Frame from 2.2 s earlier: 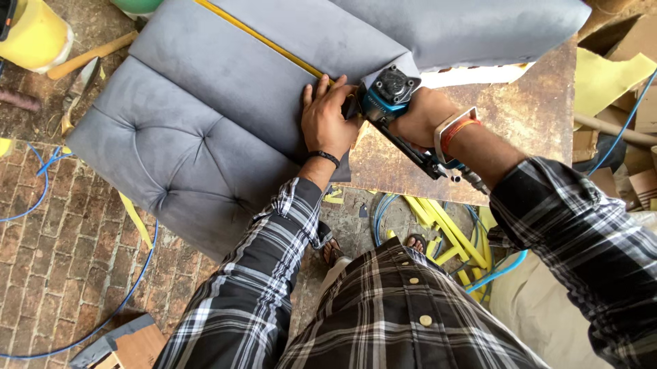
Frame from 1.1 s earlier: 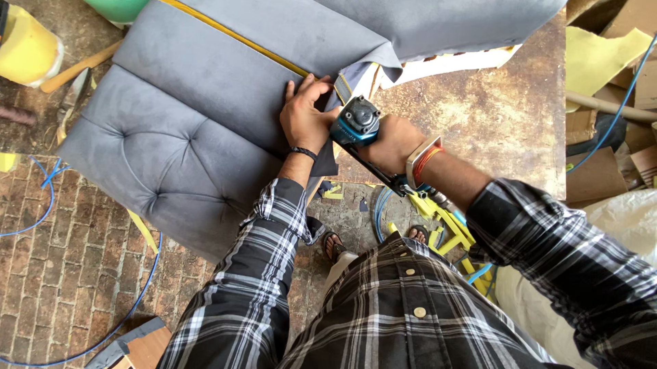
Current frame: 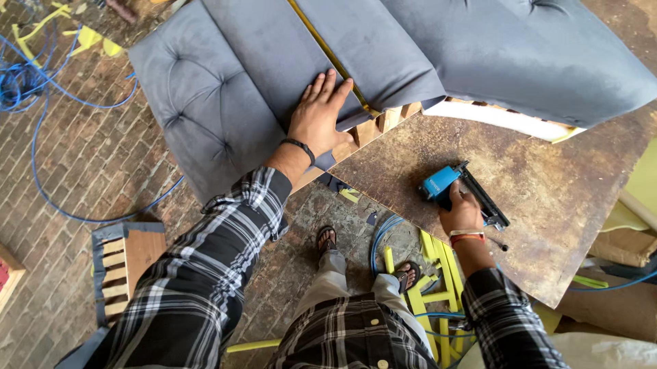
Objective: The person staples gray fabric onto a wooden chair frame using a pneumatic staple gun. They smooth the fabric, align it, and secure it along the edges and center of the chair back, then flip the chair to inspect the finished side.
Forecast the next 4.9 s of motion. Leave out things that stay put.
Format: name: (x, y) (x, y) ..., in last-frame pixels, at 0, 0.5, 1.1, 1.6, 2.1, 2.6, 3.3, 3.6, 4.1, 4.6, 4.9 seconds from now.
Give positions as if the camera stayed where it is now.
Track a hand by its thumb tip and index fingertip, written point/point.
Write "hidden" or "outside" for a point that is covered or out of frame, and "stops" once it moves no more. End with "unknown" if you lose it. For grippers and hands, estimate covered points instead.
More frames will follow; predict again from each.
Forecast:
blue pneumatic staple gun: (459, 195) (456, 194) (478, 199) (478, 199) (478, 199) (478, 199) (461, 198) (448, 159) (444, 140) (447, 141) (448, 134)
left hand: (347, 136)/(348, 78) (336, 126)/(354, 103) (419, 76)/(420, 35) (415, 97)/(408, 29) (421, 98)/(412, 35) (417, 101)/(408, 35) (414, 102)/(416, 35) (414, 101)/(421, 35) (412, 105)/(420, 40) (405, 85)/(418, 40) (405, 81)/(418, 41)
right hand: (437, 205)/(453, 176) (430, 206)/(450, 178) (428, 88)/(422, 96) (410, 98)/(405, 100) (425, 99)/(418, 101) (414, 98)/(407, 101) (431, 217)/(460, 189) (428, 161)/(424, 162) (427, 140)/(419, 138) (431, 139)/(422, 136) (432, 135)/(423, 133)

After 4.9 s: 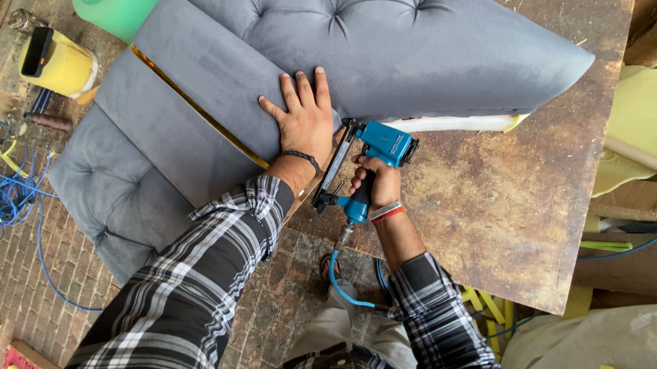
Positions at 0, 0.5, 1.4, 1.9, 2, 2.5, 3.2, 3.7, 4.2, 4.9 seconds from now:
blue pneumatic staple gun: (368, 164) (370, 162) (411, 199) (411, 199) (411, 199) (411, 199) (312, 253) (287, 264) (309, 264) (326, 228)
left hand: (321, 111)/(317, 69) (321, 110)/(316, 69) (257, 153)/(244, 115) (268, 181)/(239, 139) (265, 204)/(238, 147) (266, 218)/(232, 158) (262, 221)/(241, 161) (263, 224)/(252, 163) (277, 160)/(267, 121) (290, 181)/(310, 156)
right hand: (364, 160)/(356, 159) (365, 160)/(356, 159) (304, 243)/(310, 234) (255, 221)/(251, 236) (255, 219)/(253, 233) (282, 225)/(279, 218) (309, 256)/(311, 254) (286, 262)/(281, 255) (311, 267)/(308, 269) (325, 227)/(321, 229)

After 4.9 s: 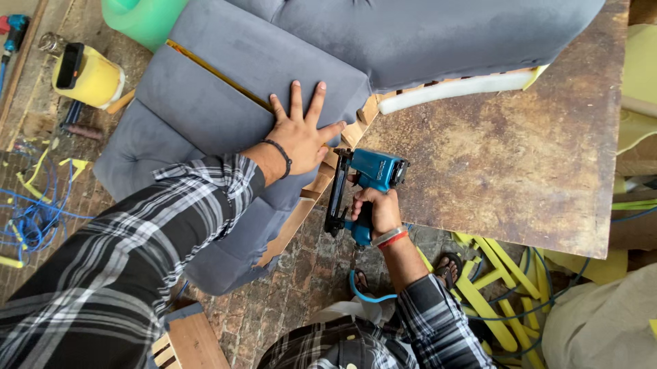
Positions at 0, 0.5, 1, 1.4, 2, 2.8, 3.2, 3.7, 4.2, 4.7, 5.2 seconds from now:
blue pneumatic staple gun: (364, 190) (353, 186) (389, 167) (379, 153) (394, 136) (387, 134) (401, 155) (369, 182) (353, 183) (337, 207) (355, 182)
left hand: (324, 149)/(342, 123) (315, 154)/(339, 123) (348, 96)/(342, 53) (351, 105)/(358, 63) (345, 82)/(344, 52) (349, 77)/(348, 51) (353, 82)/(352, 50) (309, 152)/(297, 115) (308, 173)/(302, 120) (304, 158)/(302, 117) (308, 153)/(308, 114)
right hand: (362, 192)/(357, 195) (350, 189)/(340, 180) (385, 171)/(382, 176) (371, 159)/(364, 152) (388, 141)/(377, 133) (387, 138)/(382, 118) (388, 156)/(396, 154) (365, 185)/(365, 190) (348, 184)/(335, 182) (335, 213)/(326, 203) (350, 188)/(345, 177)

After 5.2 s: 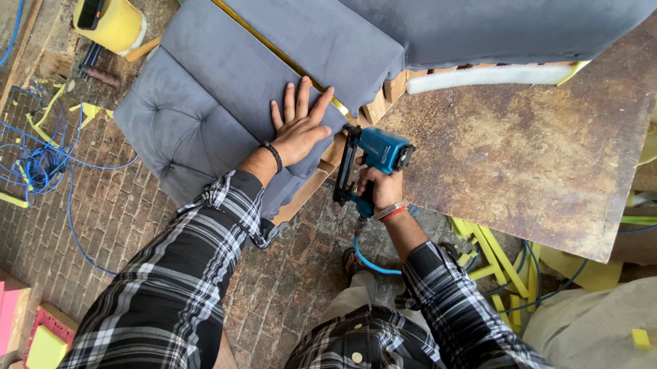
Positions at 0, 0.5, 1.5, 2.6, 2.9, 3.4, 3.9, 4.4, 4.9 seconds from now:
blue pneumatic staple gun: (372, 166) (353, 194) (429, 196) (535, 176) (532, 172) (530, 170) (530, 169) (451, 164) (451, 164)
left hand: (327, 130)/(331, 90) (326, 125)/(331, 87) (340, 125)/(334, 83) (344, 138)/(329, 84) (352, 160)/(348, 132) (328, 210)/(322, 198) (290, 207)/(289, 199) (282, 200)/(264, 157) (265, 171)/(250, 132)
right hand: (365, 171)/(360, 160) (352, 195)/(339, 187) (419, 207)/(431, 183) (516, 194)/(509, 160) (509, 192)/(508, 158) (511, 189)/(508, 156) (494, 183)/(505, 158) (307, 169)/(308, 135) (293, 95)/(311, 51)

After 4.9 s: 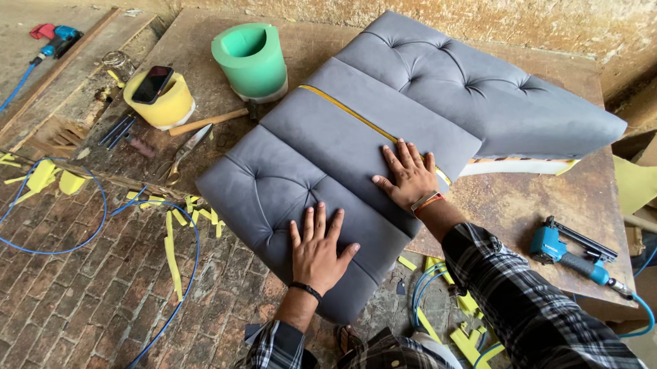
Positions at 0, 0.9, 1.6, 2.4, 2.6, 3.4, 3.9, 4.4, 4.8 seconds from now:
left hand: (356, 243)/(339, 208) (320, 174)/(280, 157) (306, 184)/(284, 169) (317, 189)/(306, 123) (328, 189)/(315, 124) (332, 191)/(324, 122) (327, 182)/(330, 136) (318, 180)/(320, 147) (386, 192)/(377, 166)
right hand: (374, 178)/(387, 147) (378, 117)/(395, 93) (375, 111)/(377, 95) (337, 196)/(333, 150) (344, 201)/(341, 152) (338, 200)/(344, 147) (332, 194)/(337, 142) (382, 177)/(399, 137) (382, 189)/(390, 154)

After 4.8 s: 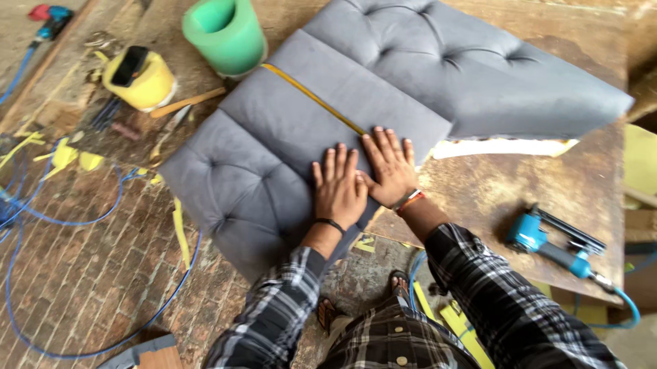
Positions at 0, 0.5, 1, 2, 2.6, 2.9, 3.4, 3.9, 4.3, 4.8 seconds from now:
blue pneumatic staple gun: (550, 241) (550, 241) (550, 241) (550, 241) (550, 241) (550, 241) (570, 258) (591, 247) (577, 244) (577, 244)
gray upholstered chair frame with gold strip: (347, 113) (347, 113) (347, 113) (347, 113) (347, 113) (347, 113) (347, 113) (347, 113) (347, 113) (368, 103)
left hand: (362, 176)/(353, 148) (405, 196)/(396, 167) (340, 231)/(351, 267) (297, 246)/(305, 281) (320, 246)/(315, 251) (326, 241)/(319, 240) (447, 248)/(450, 243) (400, 227)/(399, 221) (302, 223)/(301, 210) (276, 230)/(270, 194)
right hand: (358, 173)/(367, 134) (410, 192)/(399, 167) (455, 255)/(464, 272) (370, 254)/(386, 259) (392, 244)/(383, 264) (434, 248)/(436, 248) (527, 270)/(555, 251) (526, 248)/(531, 238) (358, 253)/(346, 268) (397, 254)/(374, 257)

